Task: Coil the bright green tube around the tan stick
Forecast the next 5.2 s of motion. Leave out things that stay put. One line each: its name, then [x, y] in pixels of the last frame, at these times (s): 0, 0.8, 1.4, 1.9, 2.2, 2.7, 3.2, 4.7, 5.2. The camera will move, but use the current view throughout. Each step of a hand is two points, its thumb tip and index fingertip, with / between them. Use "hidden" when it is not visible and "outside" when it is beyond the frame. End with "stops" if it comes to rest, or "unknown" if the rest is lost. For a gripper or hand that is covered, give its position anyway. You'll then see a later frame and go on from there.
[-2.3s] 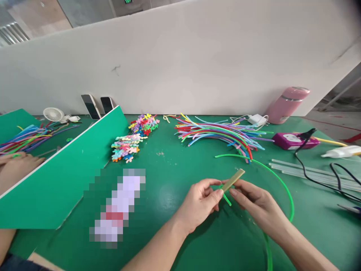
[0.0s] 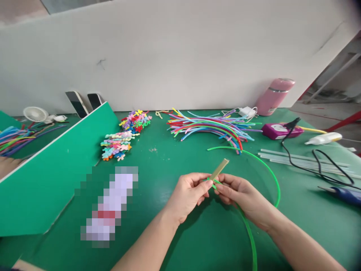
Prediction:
tan bamboo stick: [213, 177] [200, 168] [199, 172] [221, 202] [240, 228] [229, 193] [203, 173] [189, 162] [199, 165]
bright green pipe cleaner: [246, 222] [249, 226] [199, 208] [228, 164] [228, 172] [241, 167] [287, 191] [225, 186] [238, 188]
bright green pipe cleaner: [261, 162] [261, 162] [261, 162] [261, 162] [261, 162] [261, 162] [281, 187] [313, 168] [303, 197]
left hand: [215, 181]/[216, 177] [202, 171]/[204, 169] [202, 176]/[203, 185] [218, 212]/[220, 221] [227, 231]/[219, 242] [231, 201]/[232, 210] [206, 172]/[207, 167] [192, 163]/[193, 162] [203, 169]/[200, 167]
right hand: [214, 184]/[211, 186] [219, 184]/[212, 173] [214, 196]/[204, 195] [221, 195]/[223, 209] [221, 186]/[222, 198] [232, 174]/[232, 177] [231, 175]/[228, 178] [243, 106]/[247, 103] [311, 27]/[293, 27]

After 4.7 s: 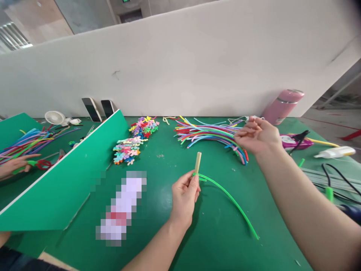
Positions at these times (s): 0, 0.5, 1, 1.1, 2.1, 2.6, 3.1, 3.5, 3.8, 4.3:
tan bamboo stick: [196, 172] [206, 175] [203, 174] [203, 173] [215, 183] stops
bright green pipe cleaner: [231, 198] [244, 200] [239, 198] [239, 197] [253, 225] [256, 230] stops
bright green pipe cleaner: [322, 184] [311, 213] [311, 213] [310, 214] [246, 162] stops
left hand: [200, 173]/[200, 171] [210, 180]/[207, 177] [207, 178]/[204, 176] [207, 178]/[204, 176] [218, 188]/[217, 184] stops
right hand: [251, 119]/[255, 117] [319, 50]/[301, 50] [312, 210]/[325, 222] [311, 211]/[318, 220] [240, 163]/[237, 163] [295, 148]/[290, 154] unknown

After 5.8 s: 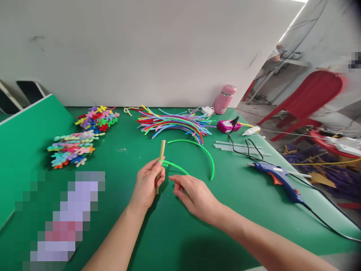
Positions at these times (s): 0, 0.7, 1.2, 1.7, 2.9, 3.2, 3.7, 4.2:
tan bamboo stick: [161, 160] [156, 158] [165, 162] [168, 166] [175, 169] stops
bright green pipe cleaner: [183, 171] [180, 168] [198, 187] [198, 198] [200, 201] [200, 201] [201, 200] [203, 204]
left hand: [163, 162]/[166, 158] [159, 159]/[162, 157] [166, 163]/[170, 161] [167, 166]/[173, 165] [175, 171]/[180, 168] stops
right hand: [177, 189]/[168, 182] [186, 178]/[180, 170] unknown

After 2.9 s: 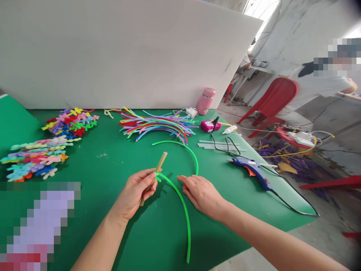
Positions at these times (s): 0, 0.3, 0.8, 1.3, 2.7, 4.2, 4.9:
tan bamboo stick: [157, 172] [157, 171] [157, 169] [159, 171] [161, 171] [163, 174] [166, 173]
bright green pipe cleaner: [183, 202] [183, 201] [183, 200] [186, 204] [187, 205] [190, 205] [192, 202]
left hand: [158, 174]/[163, 171] [157, 174]/[162, 171] [158, 173]/[161, 171] [158, 174]/[162, 171] [160, 176]/[164, 172] [165, 179]/[167, 172] [166, 181]/[170, 172]
right hand: [186, 189]/[178, 182] [211, 164]/[206, 156] unknown

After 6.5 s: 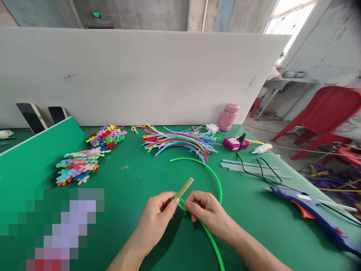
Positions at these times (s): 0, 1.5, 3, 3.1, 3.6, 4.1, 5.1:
tan bamboo stick: [180, 194] [184, 199] [182, 201] [183, 202] [185, 200] [183, 201] [173, 189]
bright green pipe cleaner: [207, 231] [182, 204] [201, 237] [207, 241] [200, 233] [208, 243] [198, 229]
left hand: [181, 198]/[184, 202] [180, 206]/[188, 203] [181, 207]/[187, 214] [181, 207]/[186, 216] [182, 204]/[187, 214] [184, 203]/[189, 207] [176, 192]/[177, 189]

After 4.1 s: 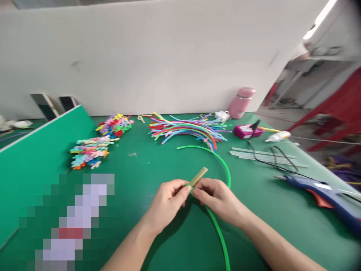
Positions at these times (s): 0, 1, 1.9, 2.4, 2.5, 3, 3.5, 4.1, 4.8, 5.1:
tan bamboo stick: [191, 185] [182, 174] [199, 198] [211, 215] [213, 214] [211, 202] [215, 204] [180, 170] [188, 179] [197, 190]
bright green pipe cleaner: [217, 224] [207, 211] [200, 170] [201, 175] [203, 176] [209, 176] [218, 178] [230, 204] [219, 200] [196, 176]
left hand: [193, 187]/[197, 191] [184, 176]/[186, 175] [194, 195]/[197, 204] [203, 218]/[194, 230] [203, 217]/[195, 231] [201, 208]/[209, 194] [203, 213]/[218, 199] [181, 175]/[181, 171] [189, 185]/[191, 185] [191, 196]/[196, 203]
right hand: [194, 190]/[201, 201] [198, 191]/[188, 187] [198, 192]/[195, 198] [196, 186]/[207, 195] [197, 186]/[208, 193] [205, 177]/[207, 186] [223, 172]/[217, 171] [199, 189]/[191, 182] [195, 191]/[187, 186] [197, 187]/[197, 196]

